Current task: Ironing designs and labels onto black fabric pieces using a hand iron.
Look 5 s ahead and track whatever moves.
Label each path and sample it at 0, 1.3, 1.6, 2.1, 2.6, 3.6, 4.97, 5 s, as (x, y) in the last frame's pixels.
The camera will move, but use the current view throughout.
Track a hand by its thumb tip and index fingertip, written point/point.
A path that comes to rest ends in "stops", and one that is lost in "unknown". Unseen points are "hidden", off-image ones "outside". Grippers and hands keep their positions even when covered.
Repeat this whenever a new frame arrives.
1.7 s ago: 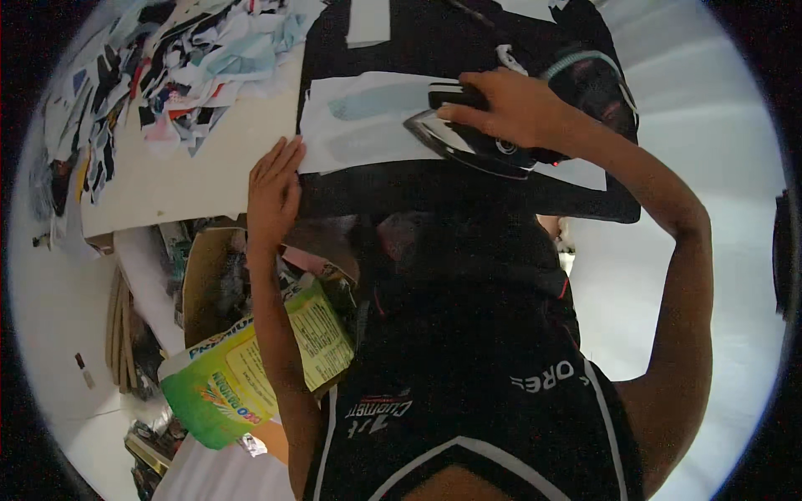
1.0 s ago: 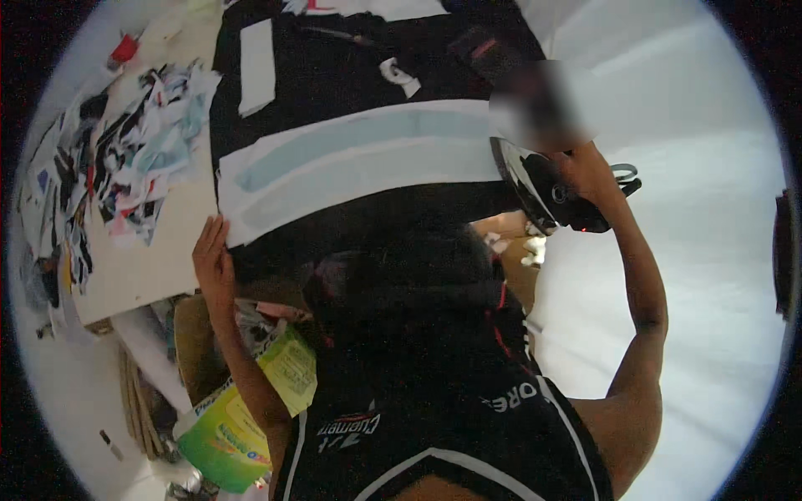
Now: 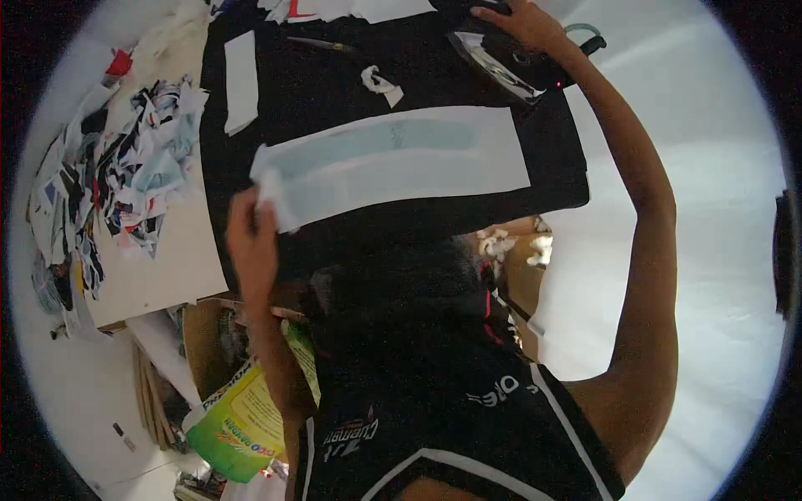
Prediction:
white fabric panel with teal stripes: (395, 159) (445, 148) (476, 147) (421, 83) outside outside hidden hidden
white fabric panel with teal stripes: hidden hidden hidden hidden hidden (174, 136) (452, 219) (442, 214)
left hand: (268, 201)/(263, 193) (386, 166)/(375, 147) (421, 175)/(431, 156) outside (209, 109)/(199, 95) (174, 164)/(168, 164) (339, 252)/(337, 227) (324, 253)/(325, 232)
right hand: (482, 22)/(484, 7) (477, 16)/(509, 26) (476, 13)/(507, 23) (477, 14)/(501, 20) (478, 11)/(508, 7) (494, 19)/(504, 4) (571, 222)/(571, 175) (551, 265)/(570, 191)

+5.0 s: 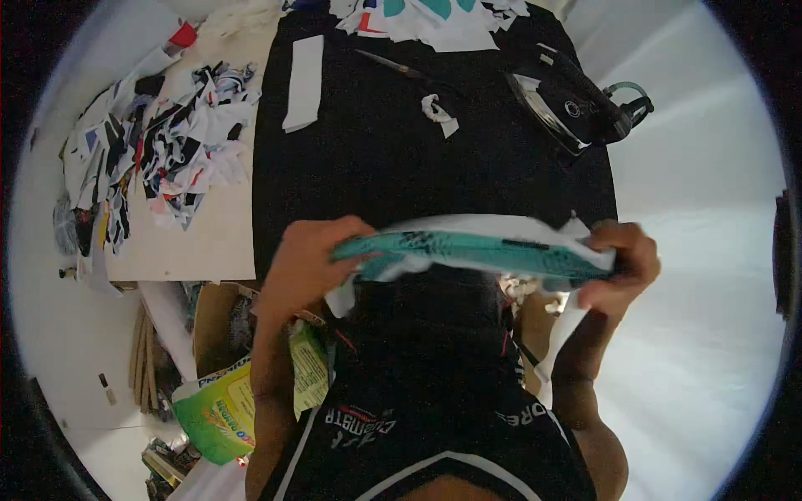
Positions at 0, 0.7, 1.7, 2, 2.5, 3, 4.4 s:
white fabric panel with teal stripes: (474, 247) (444, 184) (406, 203) (401, 206) (408, 202) stops
short white interfacing piece: hidden hidden hidden hidden hidden (350, 212) (503, 162)
left hand: (362, 262)/(366, 243) (295, 217)/(299, 202) (346, 227)/(342, 197) (343, 226)/(340, 194) (227, 231)/(211, 227) (367, 223)/(344, 181) (480, 176)/(468, 177)
right hand: (564, 305)/(592, 242) (579, 225)/(576, 215) (520, 209)/(523, 191) (502, 212)/(510, 180) (479, 210)/(489, 177) (425, 232)/(437, 183) (546, 150)/(551, 140)

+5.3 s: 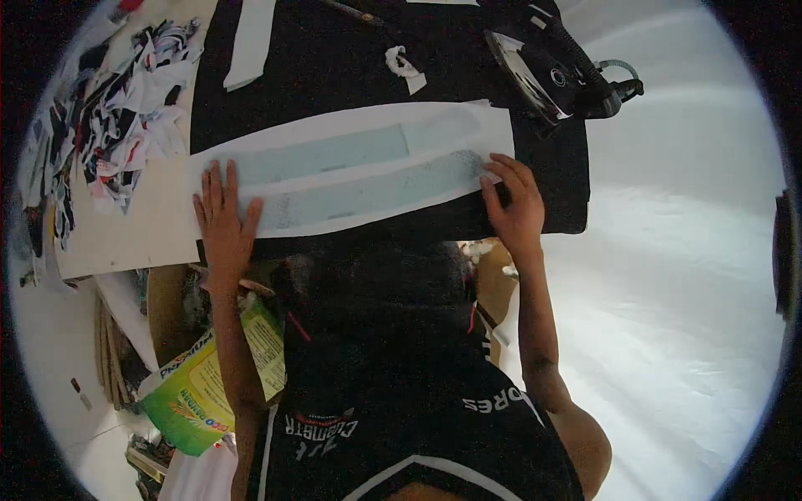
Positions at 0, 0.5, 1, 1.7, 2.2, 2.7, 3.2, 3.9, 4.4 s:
black hand iron: (548, 73) (548, 73) (548, 73) (539, 72) (537, 74) (534, 75) (534, 71) (546, 72) (511, 108)
right hand: (488, 180)/(490, 164) (477, 194)/(486, 171) (544, 45)/(562, 38) (516, 21)/(550, 18) (515, 23)/(551, 21) (511, 22)/(550, 20) (511, 20)/(549, 19) (533, 22)/(558, 51) (493, 52)/(508, 64)

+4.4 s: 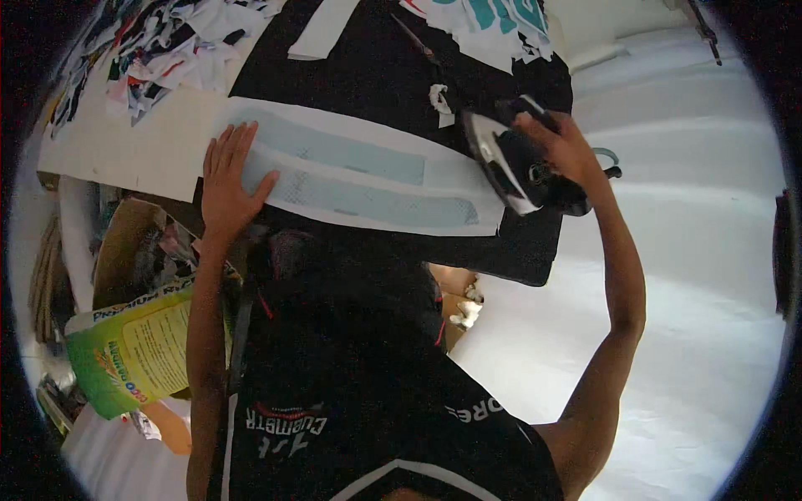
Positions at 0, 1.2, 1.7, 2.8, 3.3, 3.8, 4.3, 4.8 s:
black hand iron: (520, 163) (477, 187) (482, 187) (487, 209) (524, 233) (486, 216) (470, 205) (480, 205)
right hand: (521, 116)/(524, 130) (472, 148)/(488, 160) (476, 150)/(485, 157) (490, 167)/(502, 181) (543, 189)/(545, 219) (499, 175)/(508, 193) (475, 165)/(489, 176) (484, 160)/(498, 174)

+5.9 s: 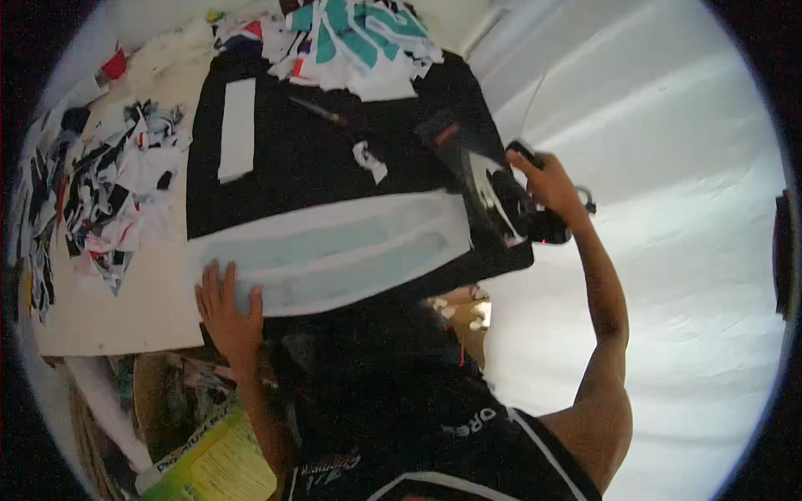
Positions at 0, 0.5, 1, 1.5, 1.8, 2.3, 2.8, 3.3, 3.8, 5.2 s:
black hand iron: (511, 198) (459, 234) (488, 166) (472, 145) stops
long white interfacing strip: (237, 129) (237, 129) (237, 129) (237, 129) (237, 129) (237, 129) (258, 142) (285, 184) (303, 204) (216, 342)
left hand: (252, 288)/(232, 265) (254, 284)/(234, 261) (252, 288)/(231, 266) (255, 292)/(232, 270) (261, 287)/(237, 266) (227, 194)/(217, 192) (260, 164)/(253, 175) (321, 252)/(318, 250) (330, 263)/(330, 261) (41, 354)/(33, 328)
right hand: (508, 156)/(523, 180) (442, 199)/(464, 193) (478, 122)/(495, 142) (454, 104)/(467, 112) (462, 117)/(472, 109) (465, 134)/(479, 113) (345, 211)/(345, 187) (337, 229)/(329, 196) (354, 241)/(348, 197) (376, 330)/(375, 318)

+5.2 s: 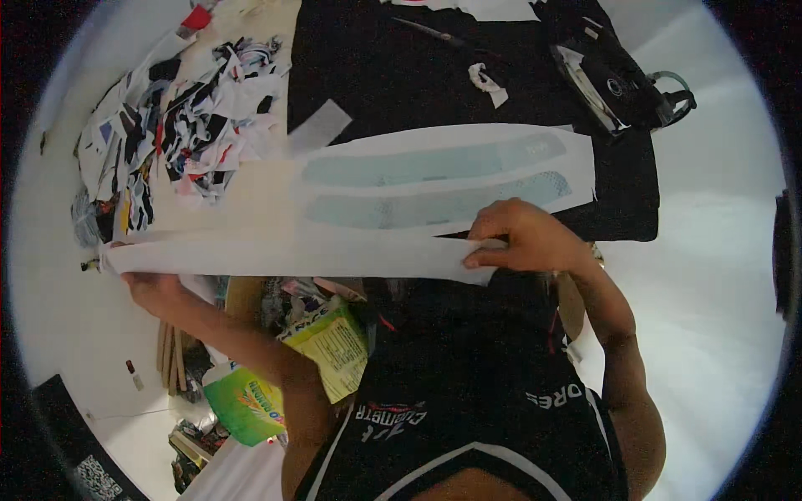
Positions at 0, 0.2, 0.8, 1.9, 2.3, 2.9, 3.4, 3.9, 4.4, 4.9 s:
long white interfacing strip: (294, 256) (291, 219) (282, 259) (199, 285) (239, 273) (260, 205) (285, 207) (322, 212) (363, 170) (330, 176)
left hand: (125, 265)/(120, 245) (117, 240)/(113, 236) (196, 229)/(185, 222) (99, 263)/(87, 255) (79, 279)/(81, 259) (75, 227)/(80, 216) (184, 209)/(165, 211) (270, 215)/(258, 208) (291, 175)/(287, 172) (281, 180)/(276, 172)
right hand: (468, 269)/(470, 255) (450, 238)/(456, 231) (415, 228)/(414, 216) (284, 307)/(291, 295) (331, 269)/(350, 268) (397, 205)/(406, 208) (410, 195)/(414, 191) (408, 205)/(414, 202) (472, 155)/(475, 151) (373, 181)/(365, 139)

